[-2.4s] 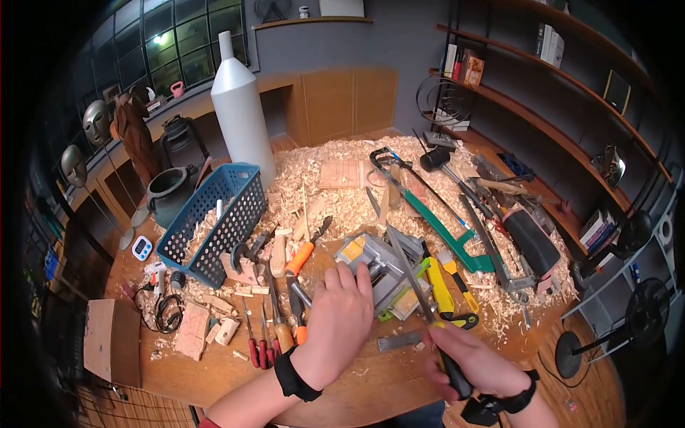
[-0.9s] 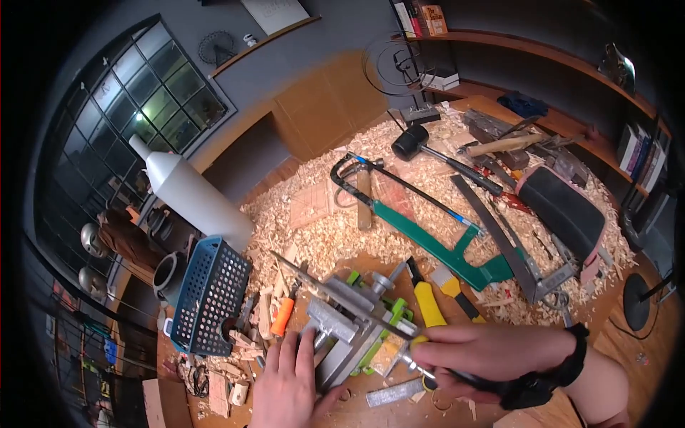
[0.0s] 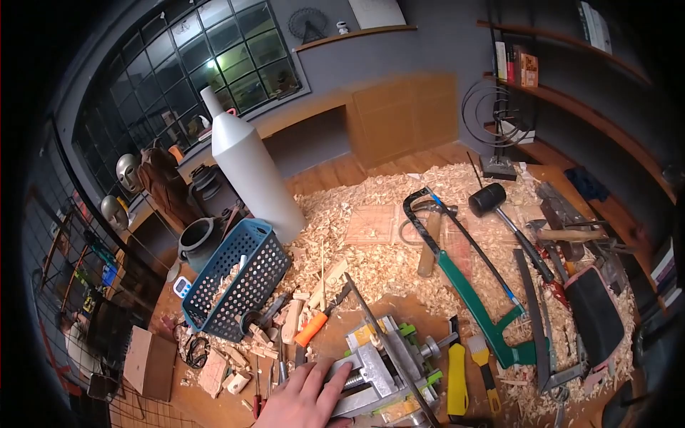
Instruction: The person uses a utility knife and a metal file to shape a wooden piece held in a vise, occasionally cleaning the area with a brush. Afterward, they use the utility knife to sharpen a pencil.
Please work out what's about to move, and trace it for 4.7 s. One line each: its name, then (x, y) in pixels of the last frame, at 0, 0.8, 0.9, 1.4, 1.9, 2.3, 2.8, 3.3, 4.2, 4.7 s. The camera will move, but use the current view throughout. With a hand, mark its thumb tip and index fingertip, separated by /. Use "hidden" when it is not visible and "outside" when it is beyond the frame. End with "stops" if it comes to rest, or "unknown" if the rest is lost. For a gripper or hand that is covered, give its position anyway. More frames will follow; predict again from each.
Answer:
long metal file with black and yellow handle: hidden (394, 421) (389, 412) (376, 402) outside outside (363, 423) (363, 404) outside outside
grey metal vise with green base: hidden (375, 379) (375, 378) (373, 378) (372, 377) (367, 373) (366, 371) (369, 370) (358, 413) (380, 406)
small carved wooden piece: hidden (371, 322) (372, 319) (371, 317) (372, 311) (372, 311) (372, 309) (373, 305) (345, 357) (359, 350)

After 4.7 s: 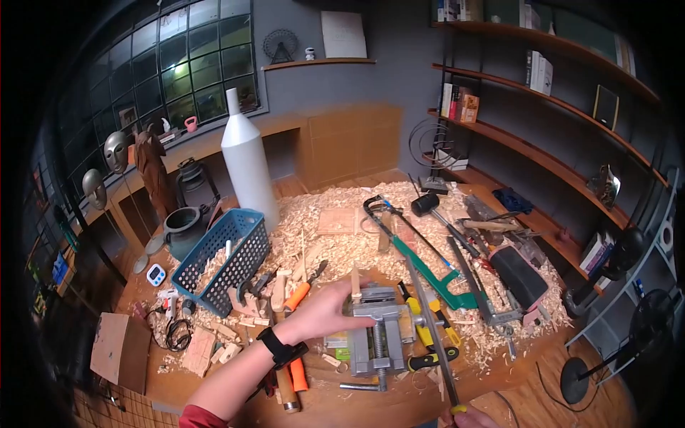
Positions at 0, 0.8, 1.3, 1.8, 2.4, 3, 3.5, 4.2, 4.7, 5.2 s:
long metal file with black and yellow handle: (441, 358) (412, 353) (385, 355) (386, 357) (381, 351) (390, 339) (397, 335) (405, 334) (388, 351) (372, 347)
grey metal vise with green base: (375, 330) (377, 316) (370, 316) (371, 313) (367, 311) (372, 312) (374, 311) (374, 313) stops
left hand: (369, 326)/(366, 279) (369, 308)/(342, 267) (355, 319)/(338, 281) (357, 317)/(337, 282) (356, 317)/(338, 281) (357, 319)/(337, 284) (356, 321)/(337, 289) (356, 320)/(335, 289) (357, 318)/(334, 285) (356, 316)/(338, 284)
right hand: (458, 412)/(447, 424) (435, 404)/(424, 417) (406, 400)/(392, 415) (403, 398)/(389, 408) (396, 396)/(390, 406) (419, 377)/(417, 394) (431, 369)/(432, 386) (436, 353)/(453, 379) (405, 384)/(417, 424) (373, 384)/(371, 410)

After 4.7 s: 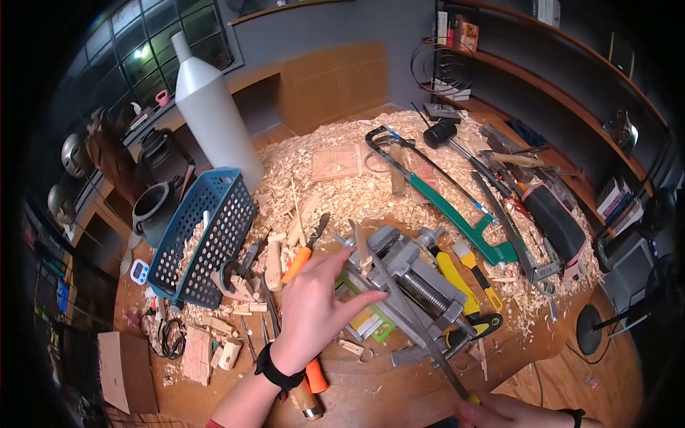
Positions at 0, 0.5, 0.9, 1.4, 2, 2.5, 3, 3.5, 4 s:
long metal file with black and yellow handle: (431, 347) (409, 344) (418, 340) (427, 334) (446, 332) (441, 322) (442, 324) (450, 335) (445, 333)
grey metal vise with green base: (407, 287) (409, 289) (421, 286) (433, 272) (440, 267) (440, 265) (432, 260) stops
small carved wooden piece: (363, 249) (367, 244) (383, 245) (399, 246) (408, 249) (410, 250) stops
left hand: (381, 297)/(343, 253) (380, 293)/(348, 251) (393, 286)/(359, 251) (416, 276)/(367, 256) (430, 275)/(382, 265) (417, 275)/(375, 258) (411, 281)/(397, 221) (409, 282)/(393, 227) (411, 286)/(393, 231)
right hand: (459, 396)/outside (416, 396)/(413, 422) (428, 386)/(424, 419) (432, 376)/(424, 403) (452, 384)/(451, 409) (447, 357)/(441, 383) (446, 367)/(437, 391) (458, 383)/(456, 406) (446, 387)/(443, 410)

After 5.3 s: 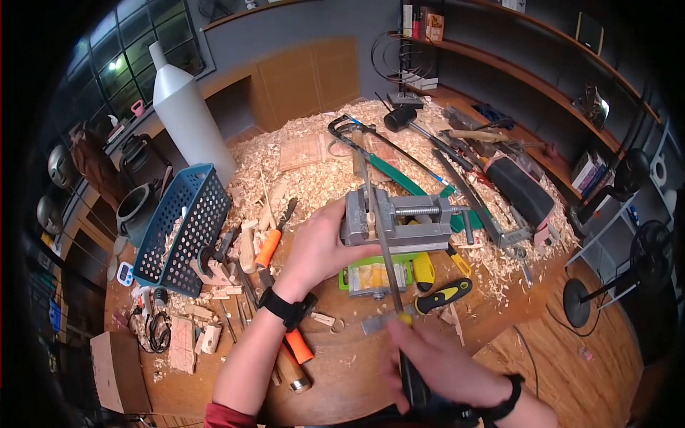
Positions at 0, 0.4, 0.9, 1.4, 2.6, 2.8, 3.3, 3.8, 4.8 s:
long metal file with black and yellow handle: (392, 278) (395, 286) (403, 313) (397, 296) (376, 304) (369, 323) (358, 313) (366, 278) (428, 282)
small carved wooden piece: (370, 220) (372, 221) (372, 222) (371, 220) (380, 210) (382, 207) (382, 211) (377, 218) (363, 228)
right hand: (388, 329)/(389, 355) (394, 332)/(395, 362) (398, 365)/(397, 384) (393, 342)/(392, 365) (360, 348)/(349, 378) (347, 369)/(334, 380) (317, 359)/(310, 384) (343, 312)/(336, 339) (474, 343)/(471, 363)

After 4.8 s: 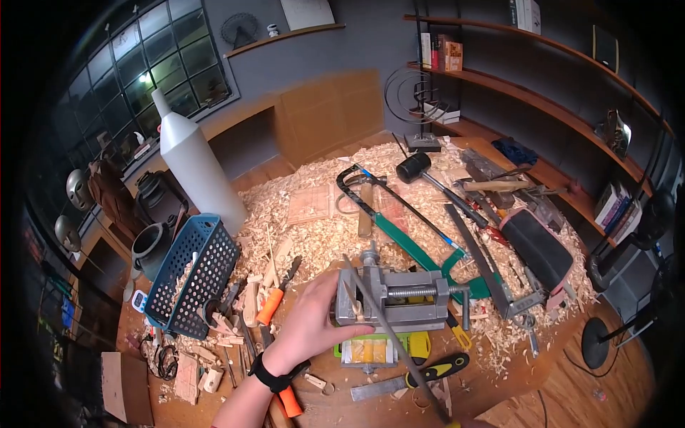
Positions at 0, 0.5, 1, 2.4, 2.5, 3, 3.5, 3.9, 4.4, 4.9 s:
long metal file with black and yellow handle: (412, 367) (401, 358) (431, 345) (440, 321) (448, 324) (430, 319) (416, 322) (414, 335) (424, 361) (435, 320)
small carved wooden piece: (356, 304) (360, 308) (370, 305) (358, 340) (358, 341) (348, 348) (344, 328) (354, 309) (365, 303) (365, 300)
left hand: (370, 330)/(348, 274) (371, 333)/(345, 275) (369, 330)/(344, 291) (362, 332)/(349, 277) (361, 329)/(347, 279) (358, 334)/(344, 284) (367, 334)/(347, 278) (370, 335)/(348, 287) (369, 330)/(344, 277) (370, 330)/(345, 273)
right hand: outside (430, 427)/(420, 421) (467, 402)/(478, 404) (496, 320)/(505, 302) (503, 317)/(513, 301) (481, 309)/(497, 298) (476, 338)/(485, 323) (466, 375)/(481, 368) (453, 409)/(467, 403) (461, 373)/(480, 377)

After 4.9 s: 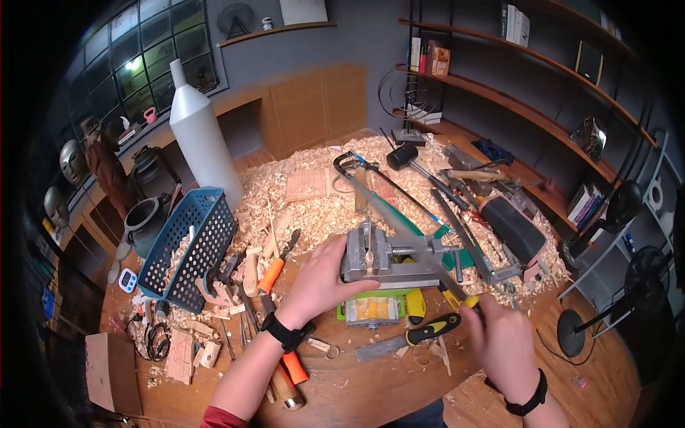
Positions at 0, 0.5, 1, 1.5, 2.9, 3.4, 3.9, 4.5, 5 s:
long metal file with black and yellow handle: (437, 267) (492, 294) (495, 300) (456, 318) (424, 303) (406, 303) (415, 329) (429, 295) (414, 298)
grey metal vise with green base: (391, 265) (387, 269) (386, 267) (388, 266) (363, 264) (363, 262) (357, 261) (364, 261) (367, 268)
small carved wooden piece: (369, 260) (370, 250) (370, 253) (369, 253) (365, 245) (365, 243) (366, 240) (369, 236) (374, 242)
left hand: (375, 286)/(350, 237) (379, 272)/(354, 218) (348, 277)/(338, 242) (365, 281)/(357, 214) (354, 293)/(305, 236) (355, 292)/(305, 231) (355, 289)/(304, 228) (355, 285)/(324, 223) (366, 294)/(349, 245)
right hand: (463, 313)/(480, 317) (504, 345)/(502, 350) (508, 350)/(506, 343) (465, 376)/(458, 370) (457, 341)/(446, 315) (431, 354)/(426, 320) (430, 372)/(426, 339) (440, 340)/(439, 311) (438, 335)/(429, 309)

